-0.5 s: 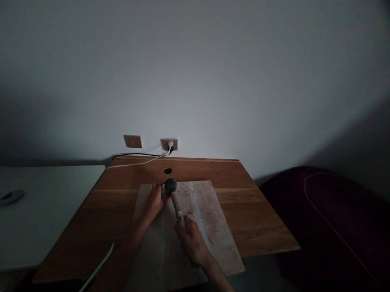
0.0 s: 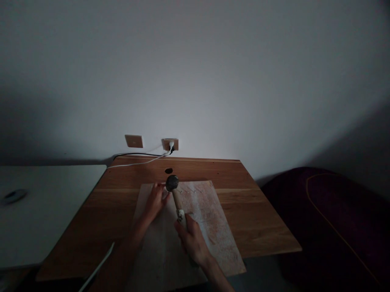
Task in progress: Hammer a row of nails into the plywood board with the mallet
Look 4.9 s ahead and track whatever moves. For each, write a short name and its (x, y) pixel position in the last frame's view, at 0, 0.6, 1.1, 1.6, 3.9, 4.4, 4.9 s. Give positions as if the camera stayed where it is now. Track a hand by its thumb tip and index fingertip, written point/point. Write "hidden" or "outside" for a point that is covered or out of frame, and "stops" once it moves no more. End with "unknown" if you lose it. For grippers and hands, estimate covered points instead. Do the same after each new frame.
rubber mallet with wooden handle: (177, 200) (174, 205) (176, 203) (176, 201) (206, 214) stops
right hand: (175, 221)/(178, 227) (174, 226)/(175, 229) (174, 222)/(177, 229) (175, 221)/(178, 227) (208, 234)/(206, 233) (209, 235)/(206, 233) (209, 233)/(205, 236)

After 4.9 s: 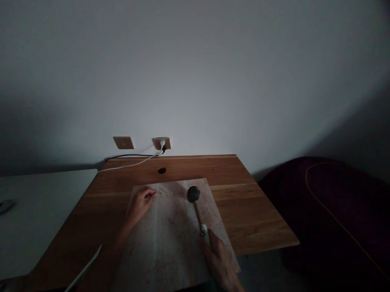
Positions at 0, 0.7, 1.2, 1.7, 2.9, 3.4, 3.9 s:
rubber mallet with wooden handle: (198, 213) (165, 199) (160, 204) (159, 204) (160, 204) (160, 205) (186, 209)
left hand: (155, 193)/(155, 195) (156, 196)/(154, 190) (154, 197)/(153, 186) unknown
right hand: (199, 233)/(197, 236) (164, 221)/(169, 226) (160, 225)/(166, 230) (160, 224)/(166, 230) (160, 225)/(164, 229) (162, 226)/(164, 228) (185, 231)/(185, 236)

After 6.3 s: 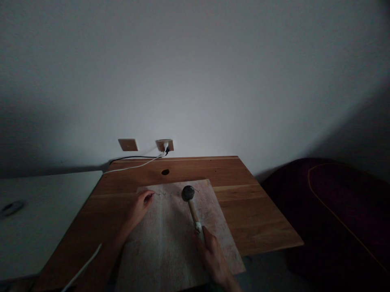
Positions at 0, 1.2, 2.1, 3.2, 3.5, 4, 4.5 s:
rubber mallet with wooden handle: (193, 212) hidden (166, 204) (170, 201) (162, 203) stops

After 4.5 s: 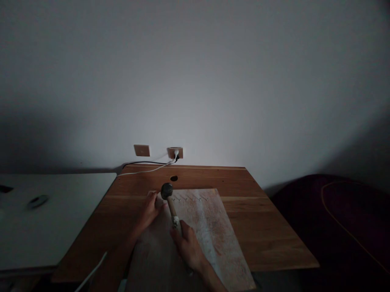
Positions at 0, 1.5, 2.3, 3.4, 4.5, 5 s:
rubber mallet with wooden handle: (172, 208) (274, 242) stops
plywood board: (188, 238) (188, 238) (188, 238) (188, 238) (188, 238) (227, 239)
left hand: (163, 202)/(163, 193) (163, 212)/(164, 200) (192, 274)/(186, 228) (187, 283)/(183, 240) (158, 259)/(161, 234) (216, 260)/(208, 232)
right hand: (169, 226)/(174, 234) (173, 290)/(170, 283) (200, 241)/(207, 216) (204, 249)/(209, 226) (215, 257)/(231, 236) (259, 245)/(270, 229)

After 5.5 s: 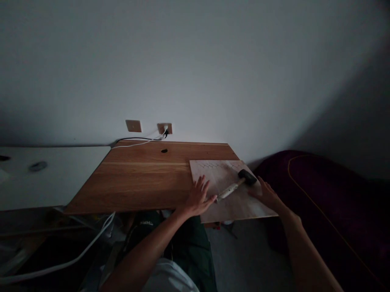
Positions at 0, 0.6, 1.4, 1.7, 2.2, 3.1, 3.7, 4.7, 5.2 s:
left hand: (214, 197)/(210, 181) (160, 178)/(156, 181) (160, 179)/(156, 182) (161, 178)/(160, 178) (132, 168)/(148, 162) (139, 165)/(154, 161) stops
right hand: (250, 186)/(256, 176) (166, 174)/(170, 181) (167, 180)/(170, 183) (167, 176)/(171, 180) (183, 168)/(174, 165) (188, 166)/(174, 168) (169, 171)/(169, 172) (163, 174)/(166, 173) (163, 174)/(165, 175)

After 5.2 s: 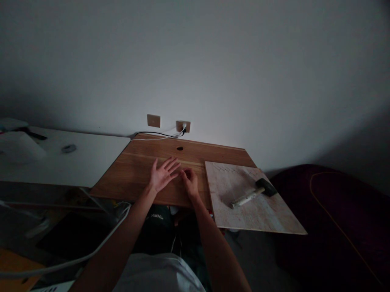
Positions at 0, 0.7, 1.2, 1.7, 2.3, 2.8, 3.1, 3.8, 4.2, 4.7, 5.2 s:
plywood board: (245, 194) (245, 194) (245, 194) (245, 194) (241, 195) (228, 193) (199, 195) (175, 192) (175, 189) stops
left hand: (158, 159)/(171, 156) (158, 159)/(171, 156) (161, 158)/(174, 160) (206, 182)/(207, 177) (229, 195)/(231, 186) (214, 194)/(218, 185) (183, 194)/(190, 186) (167, 159)/(167, 160) (170, 159)/(167, 164) (174, 163)/(171, 164) unknown
right hand: (180, 171)/(181, 172) (181, 171)/(181, 172) (194, 177)/(193, 172) (258, 198)/(263, 191) (265, 212)/(269, 203) (248, 210)/(254, 202) (221, 215)/(223, 201) (204, 160)/(205, 164) (194, 161)/(194, 164) (191, 165)/(192, 167) (189, 174)/(191, 164)

